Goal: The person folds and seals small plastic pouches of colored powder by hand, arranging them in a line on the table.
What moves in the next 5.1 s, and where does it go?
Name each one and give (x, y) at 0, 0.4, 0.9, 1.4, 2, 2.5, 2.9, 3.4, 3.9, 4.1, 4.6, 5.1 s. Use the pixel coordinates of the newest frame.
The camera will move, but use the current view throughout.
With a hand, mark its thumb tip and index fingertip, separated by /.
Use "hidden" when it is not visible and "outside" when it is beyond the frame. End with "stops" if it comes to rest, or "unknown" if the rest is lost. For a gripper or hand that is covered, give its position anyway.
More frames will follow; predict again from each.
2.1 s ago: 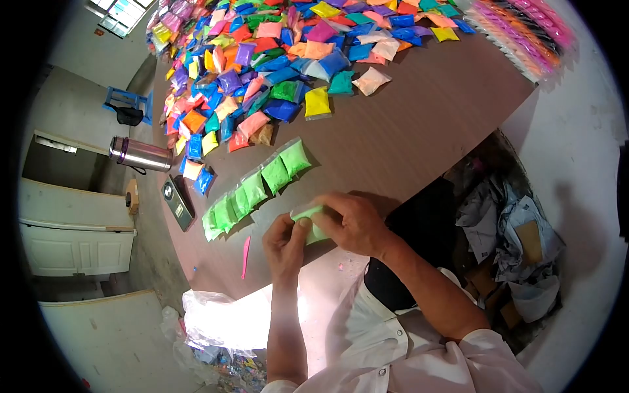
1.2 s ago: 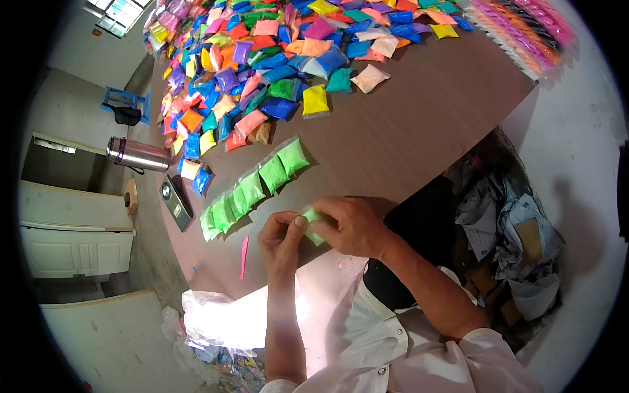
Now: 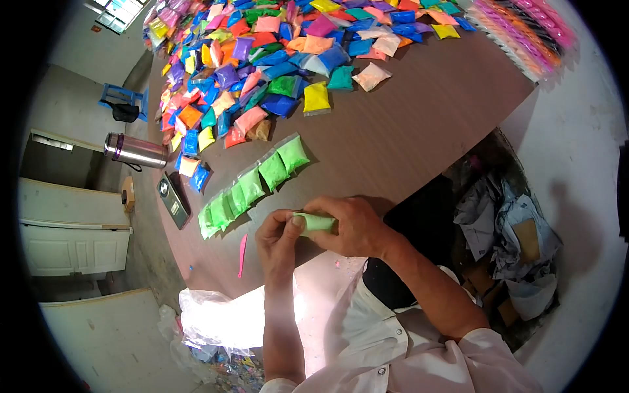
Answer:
light green powder pouch: (314, 223) (315, 224) (309, 217) (311, 213) (312, 213) (309, 214) (306, 216) (310, 211) (310, 205) (311, 204) (311, 204) (308, 212)
right hand: (316, 232)/(314, 216) (317, 230)/(316, 214) (315, 228)/(315, 212) (317, 223)/(316, 210) (319, 219)/(317, 209) (316, 219)/(316, 206) (314, 218)/(313, 205) (318, 212)/(321, 202) (318, 207)/(321, 196) (318, 206)/(320, 195) (319, 208)/(317, 194) (315, 216)/(315, 205)

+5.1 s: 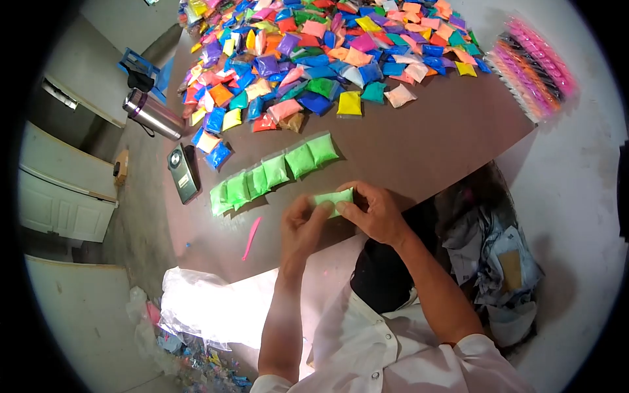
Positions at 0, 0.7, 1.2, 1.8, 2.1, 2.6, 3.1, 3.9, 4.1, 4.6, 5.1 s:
right hand: (341, 205)/(340, 196) (343, 207)/(342, 198) (342, 211)/(341, 195) (343, 210)/(340, 191) (336, 213)/(337, 195) (338, 217)/(339, 201) (338, 216)/(339, 201) (336, 221)/(339, 206) (337, 221)/(337, 208) (341, 217)/(340, 206) (342, 208)/(342, 201)

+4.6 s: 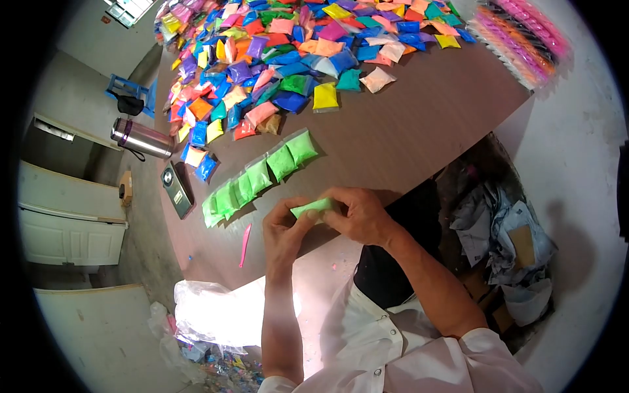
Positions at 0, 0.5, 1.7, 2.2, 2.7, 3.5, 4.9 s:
light green powder pouch: (313, 208) (313, 205) (318, 201) (318, 202) (347, 217) (356, 217) (356, 219)
thin pink plastic tool: (245, 245) (245, 245) (245, 245) (245, 245) (247, 243) (289, 251) (334, 227)
left hand: (313, 211)/(309, 204) (316, 208)/(313, 200) (312, 210)/(309, 199) (314, 208)/(312, 201) (254, 242)/(248, 237) (296, 261)/(295, 259) (340, 231)/(337, 232)
right hand: (325, 216)/(323, 205) (323, 207)/(323, 200) (328, 202)/(328, 194) (328, 202)/(328, 192) (354, 219)/(357, 211) (370, 218)/(374, 207) (366, 226)/(373, 217)

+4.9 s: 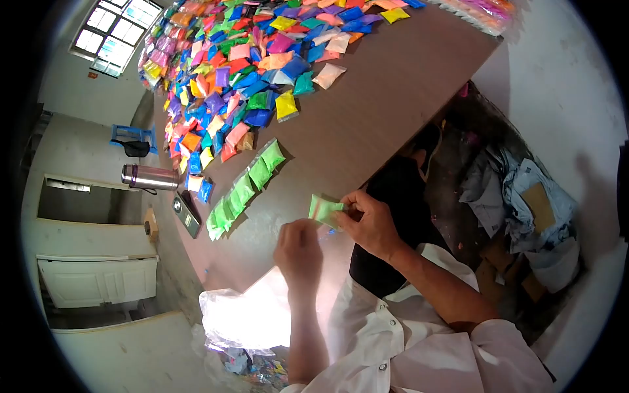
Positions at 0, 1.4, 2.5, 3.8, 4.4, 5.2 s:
thin pink plastic tool: (311, 221) (294, 231) (304, 227) (296, 229) (320, 230) (317, 232)
left hand: (309, 223)/(307, 224) (291, 233)/(290, 237) (302, 228)/(302, 232) (292, 232)/(292, 236) (315, 233)/(315, 237) (313, 235)/(314, 240)
right hand: (337, 215)/(343, 205) (335, 233)/(333, 230) (336, 234)/(334, 230) (333, 229)/(342, 229) (333, 229)/(343, 230) (335, 230)/(338, 225)

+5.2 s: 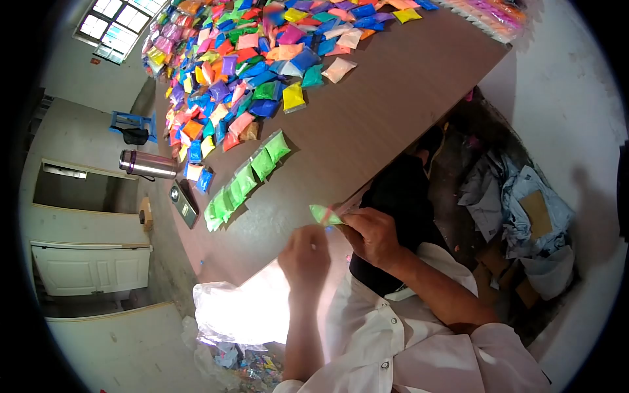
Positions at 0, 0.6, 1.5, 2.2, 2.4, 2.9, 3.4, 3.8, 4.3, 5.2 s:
light green powder pouch: (325, 215) (330, 206) (331, 188) (326, 179) (337, 174) (331, 171) (334, 172) (333, 172) (335, 174) (330, 170)
thin pink plastic tool: (320, 226) (274, 230) (252, 232) stops
left hand: (317, 229)/(317, 234) (272, 233)/(273, 236) (251, 232)/(251, 236) stops
right hand: (340, 225)/(343, 220) (347, 217)/(346, 212) (333, 210)/(326, 176) (325, 210)/(318, 172) (336, 222)/(326, 188) (325, 221)/(321, 184) (337, 197)/(328, 170) (336, 198)/(326, 174) (341, 201)/(325, 182) (326, 191)/(318, 168)

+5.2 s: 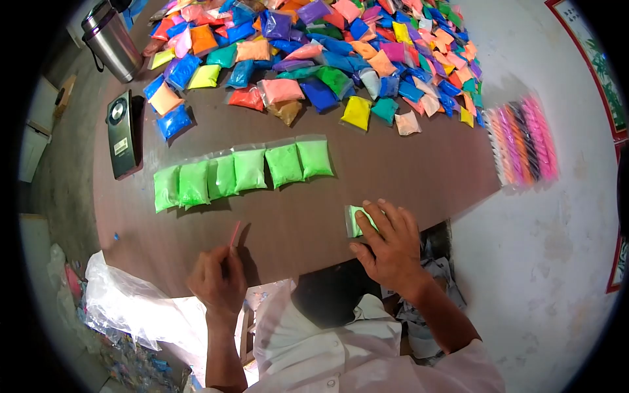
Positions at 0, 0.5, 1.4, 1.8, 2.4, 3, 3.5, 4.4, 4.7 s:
light green powder pouch: (363, 221) (363, 219) (370, 228) (338, 218) (221, 170) (220, 173) stops
thin pink plastic tool: (231, 247) (230, 248) (192, 258) (174, 244) (174, 247) (173, 248) (176, 246) (184, 243) (184, 243)
left hand: (229, 247)/(227, 253) (229, 248)/(227, 253) (193, 260)/(191, 263) (175, 248)/(176, 251) (174, 250)/(173, 253) (175, 250)/(174, 251) (177, 248)/(177, 253) (184, 245)/(182, 249) (184, 246)/(182, 252)
right hand: (356, 245)/(361, 218) (361, 250)/(370, 219) (372, 243)/(382, 220) (339, 238)/(352, 206) (219, 186)/(238, 160) (219, 189)/(236, 175) (330, 191)/(331, 190) (239, 196)/(235, 177) (248, 195)/(246, 176)

